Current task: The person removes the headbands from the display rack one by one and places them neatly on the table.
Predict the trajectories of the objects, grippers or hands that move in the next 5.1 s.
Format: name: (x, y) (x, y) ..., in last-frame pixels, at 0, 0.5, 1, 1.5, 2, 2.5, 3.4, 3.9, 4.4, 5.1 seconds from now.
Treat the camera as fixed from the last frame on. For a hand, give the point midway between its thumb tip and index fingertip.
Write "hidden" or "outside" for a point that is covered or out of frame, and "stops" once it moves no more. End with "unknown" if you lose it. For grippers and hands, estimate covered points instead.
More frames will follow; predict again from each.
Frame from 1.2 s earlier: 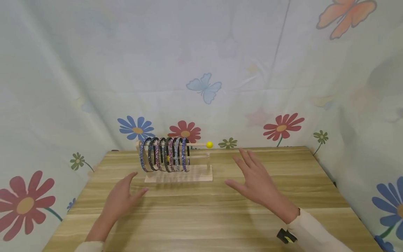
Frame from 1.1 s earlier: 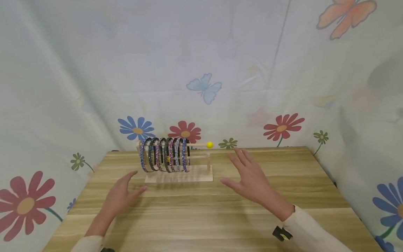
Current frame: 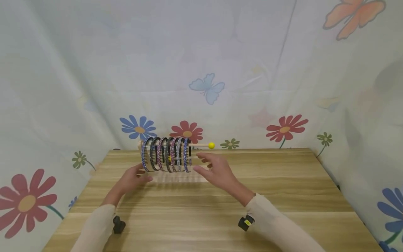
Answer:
blue beaded headband: (187, 153) (187, 153) (187, 153) (188, 153) (192, 148) (195, 144) (204, 137) (214, 134) (235, 133) (271, 135)
left hand: (148, 168) (150, 173) (150, 175) stops
right hand: (191, 160) (184, 162) (181, 163) (184, 162) (189, 157) (192, 154) (201, 146) (210, 142) (226, 138) (256, 137)

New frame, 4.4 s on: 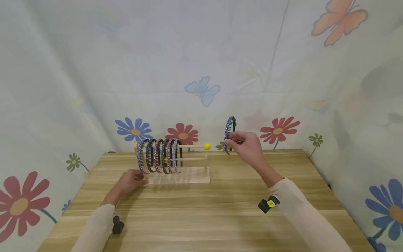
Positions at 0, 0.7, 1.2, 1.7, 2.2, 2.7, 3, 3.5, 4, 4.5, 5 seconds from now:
blue beaded headband: (230, 134) (264, 136) (282, 145) (293, 156) (298, 164) (298, 167) (298, 170) stops
right hand: (221, 139) (251, 138) (266, 143) (274, 152) (278, 158) (280, 162) (279, 164) (278, 164) (279, 160) (264, 147) (232, 148)

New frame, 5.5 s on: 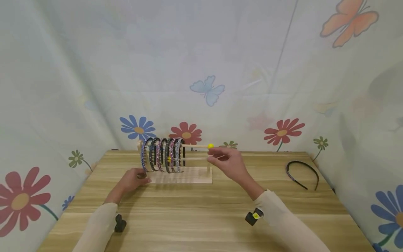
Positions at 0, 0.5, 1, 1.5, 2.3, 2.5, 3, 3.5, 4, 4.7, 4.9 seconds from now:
silver beaded headband: (179, 154) (179, 154) (179, 154) (179, 154) (188, 148) (189, 147) (191, 142) (199, 139) (208, 137) (229, 138) (236, 141)
right hand: (205, 154) (184, 159) (177, 161) (174, 163) (185, 156) (186, 155) (188, 151) (194, 146) (203, 141) (219, 139) (224, 140)

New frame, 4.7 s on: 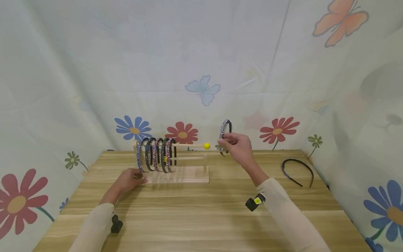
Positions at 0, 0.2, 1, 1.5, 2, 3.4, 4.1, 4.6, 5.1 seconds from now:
silver beaded headband: (225, 137) (232, 140) (258, 154) (264, 163) (267, 168) stops
right hand: (215, 138) (220, 139) (241, 148) (246, 156) (248, 161) (247, 155) (219, 144) (186, 154) (168, 158)

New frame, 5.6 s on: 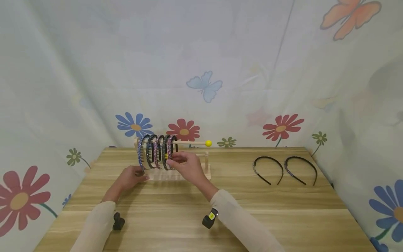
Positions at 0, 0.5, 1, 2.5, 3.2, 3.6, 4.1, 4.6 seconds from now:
pink beaded headband: (171, 151) (172, 151) (178, 147) (195, 138) (213, 135) (220, 137) (228, 145) (233, 157)
right hand: (166, 158) (168, 157) (174, 154) (193, 145) (208, 141) (213, 141) (215, 144) (217, 150)

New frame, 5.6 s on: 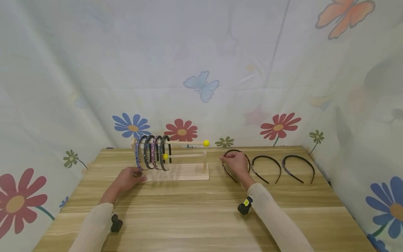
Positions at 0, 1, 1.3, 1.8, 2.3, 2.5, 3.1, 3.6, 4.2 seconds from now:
right hand: (218, 157) (217, 159) (217, 160) (217, 158) (215, 153) (212, 154) (191, 155) (172, 154) (161, 159)

